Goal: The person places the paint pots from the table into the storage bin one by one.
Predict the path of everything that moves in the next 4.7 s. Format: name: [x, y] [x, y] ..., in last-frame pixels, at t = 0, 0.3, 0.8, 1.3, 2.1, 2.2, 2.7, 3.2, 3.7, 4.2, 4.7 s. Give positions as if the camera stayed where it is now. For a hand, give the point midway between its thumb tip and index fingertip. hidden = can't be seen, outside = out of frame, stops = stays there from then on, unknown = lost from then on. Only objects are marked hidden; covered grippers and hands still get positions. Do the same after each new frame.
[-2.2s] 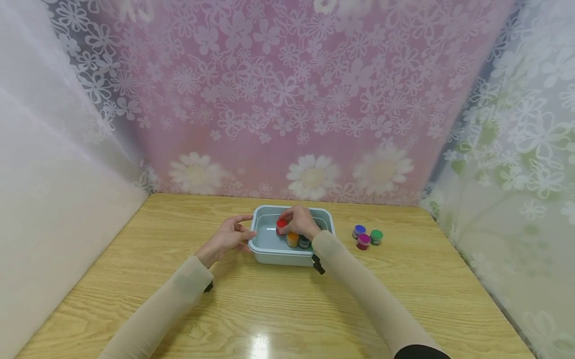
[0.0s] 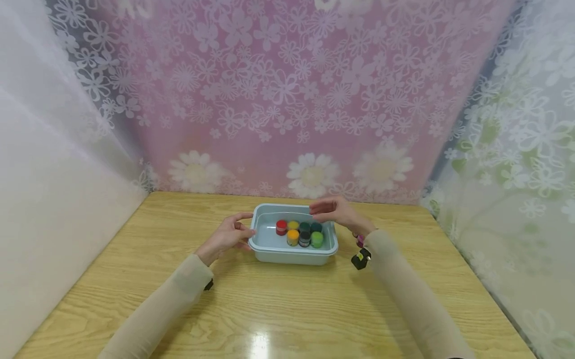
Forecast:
green paint pot: [376, 236] [376, 236] [376, 236] [376, 236] [377, 236] [377, 236] [379, 229] [366, 219] [345, 219] [320, 221] [302, 226]
right hand: [318, 211] [331, 210] [354, 216] [374, 220] [377, 234] [377, 234] [380, 227] [366, 217] [346, 217] [321, 217] [303, 222]

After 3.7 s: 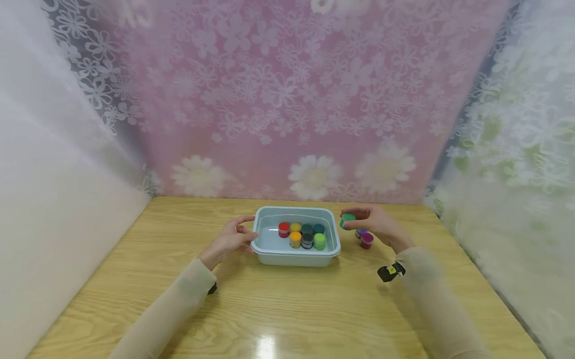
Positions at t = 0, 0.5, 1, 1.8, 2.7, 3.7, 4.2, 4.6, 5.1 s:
green paint pot: [348, 220] [322, 223] [304, 228] [289, 232] [284, 238] stops
right hand: [349, 218] [324, 219] [305, 224] [289, 230] [286, 234] [287, 236] [288, 234] [302, 227] [328, 221]

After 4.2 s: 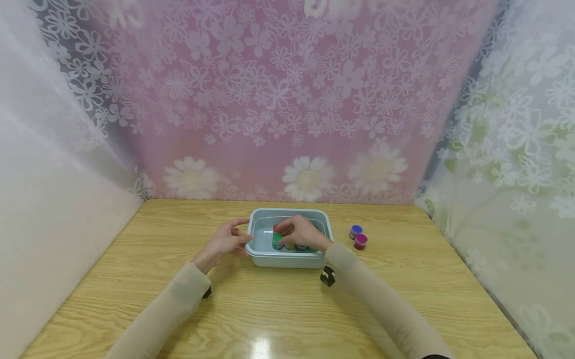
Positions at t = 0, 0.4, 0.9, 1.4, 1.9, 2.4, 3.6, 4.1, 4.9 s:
magenta paint pot: [360, 241] [360, 241] [360, 241] [360, 241] [360, 241] [360, 243] [357, 244] [344, 234] [311, 213]
right hand: [283, 236] [296, 229] [322, 222] [342, 221] [361, 228] [364, 236] [359, 241] [346, 232] [313, 212]

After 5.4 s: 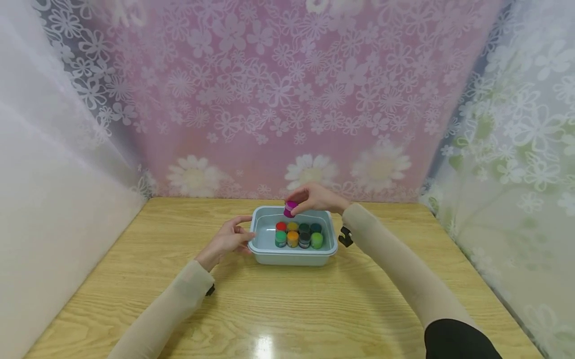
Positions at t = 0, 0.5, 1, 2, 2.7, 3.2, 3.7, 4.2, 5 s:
magenta paint pot: [291, 208] [280, 207] [272, 212] [270, 227] stops
right hand: [293, 208] [281, 205] [276, 210] [274, 224] [276, 225] [279, 220] [280, 213] [291, 209] [330, 208]

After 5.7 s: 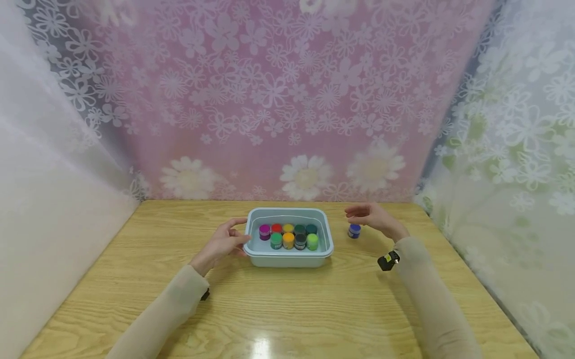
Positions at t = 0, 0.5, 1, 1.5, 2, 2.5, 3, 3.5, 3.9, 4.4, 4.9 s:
blue paint pot: [354, 230] [354, 230] [354, 231] [355, 231] [345, 223] [327, 213] [305, 220] [290, 226] [280, 227] [270, 231] [264, 234]
right hand: [353, 215] [356, 225] [355, 229] [356, 230] [347, 221] [328, 211] [306, 219] [291, 225] [280, 227] [270, 230] [265, 233]

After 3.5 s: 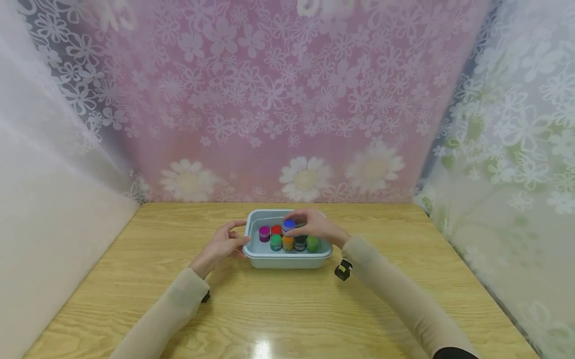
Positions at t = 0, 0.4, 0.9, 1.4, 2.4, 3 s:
blue paint pot: [289, 227] [280, 229] [269, 232] [263, 236] [264, 241] [263, 242]
right hand: [291, 226] [280, 228] [270, 232] [265, 235] [266, 240] [267, 240]

